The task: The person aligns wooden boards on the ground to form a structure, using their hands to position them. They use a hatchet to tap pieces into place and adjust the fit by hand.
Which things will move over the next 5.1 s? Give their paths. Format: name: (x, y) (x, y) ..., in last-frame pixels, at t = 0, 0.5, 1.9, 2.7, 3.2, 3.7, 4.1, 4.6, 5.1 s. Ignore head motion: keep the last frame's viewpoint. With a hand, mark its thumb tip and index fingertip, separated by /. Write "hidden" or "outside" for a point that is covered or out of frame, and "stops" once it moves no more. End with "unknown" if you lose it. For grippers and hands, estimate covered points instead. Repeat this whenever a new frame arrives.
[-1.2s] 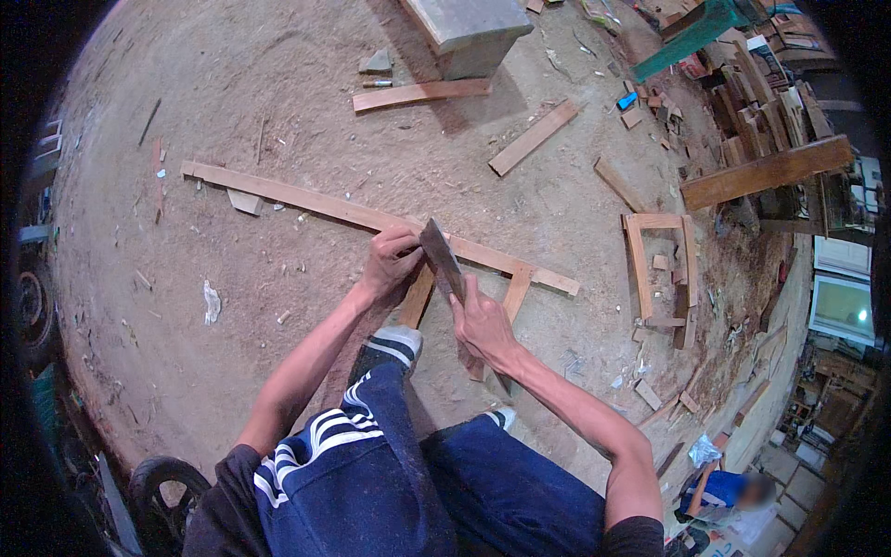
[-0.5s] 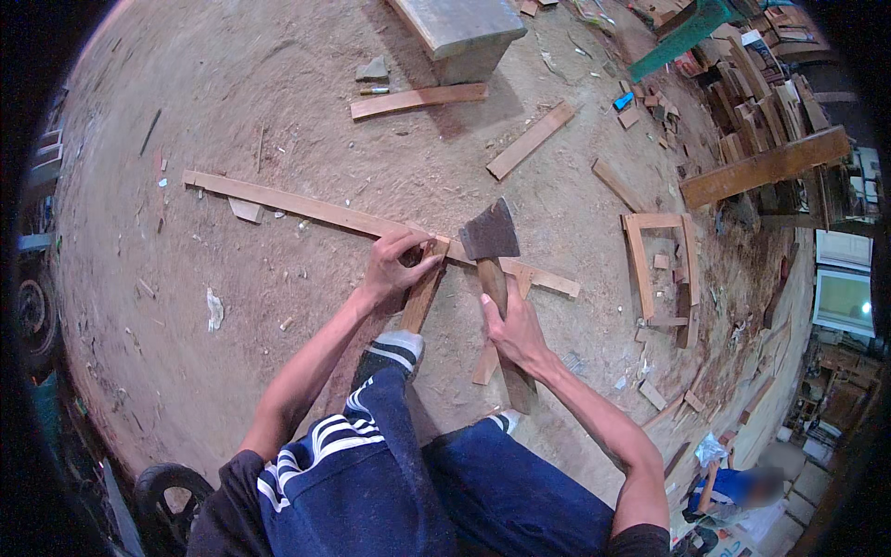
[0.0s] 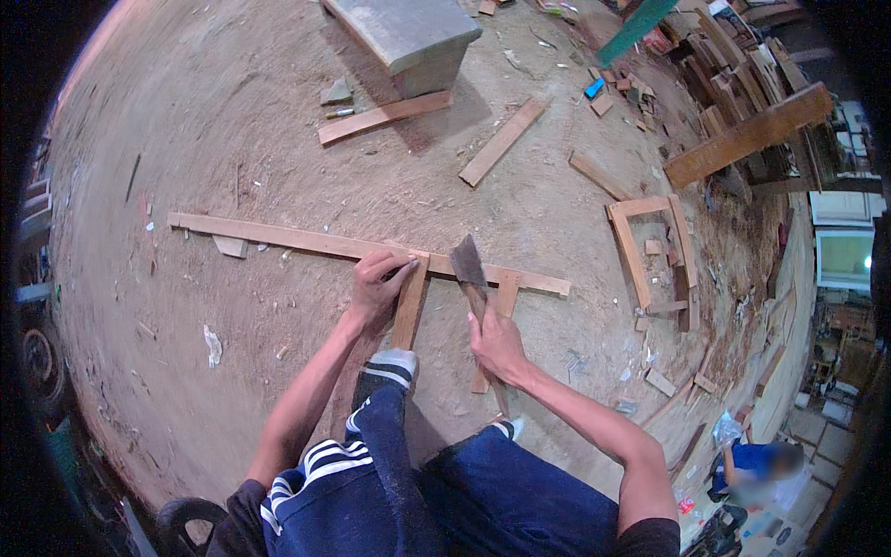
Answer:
hatchet with wooden handle: (475, 291) (471, 290) (471, 290) (471, 289) (471, 290) (479, 288) (440, 291) (429, 287) (431, 292)
right hand: (472, 316)/(489, 295) (470, 317)/(488, 296) (468, 321)/(490, 295) (468, 321)/(489, 296) (468, 320)/(487, 297) (472, 318)/(489, 295) (448, 319)/(459, 296) (438, 317)/(447, 296) (440, 325)/(447, 301)

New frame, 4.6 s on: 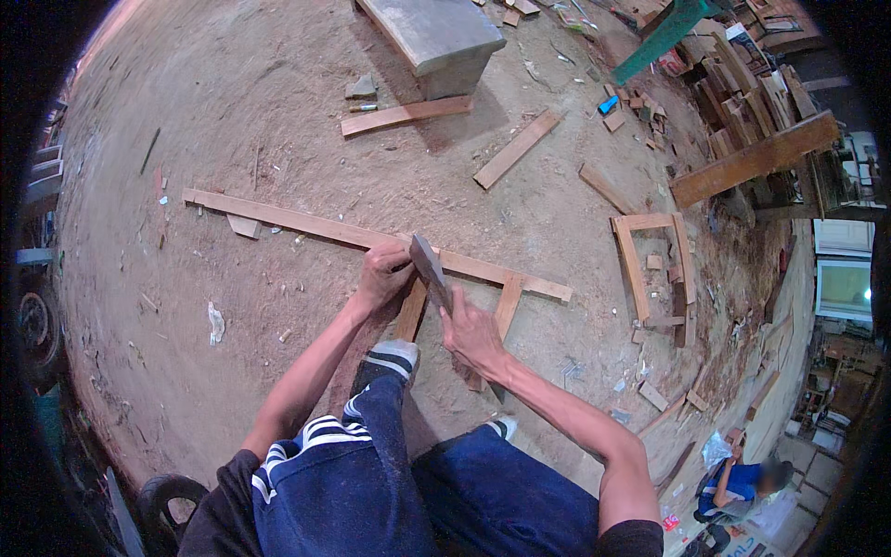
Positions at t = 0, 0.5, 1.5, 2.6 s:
left hand: (416, 265)/(418, 256) (417, 264)/(424, 254) (419, 280)/(405, 232) (389, 255)/(398, 237)

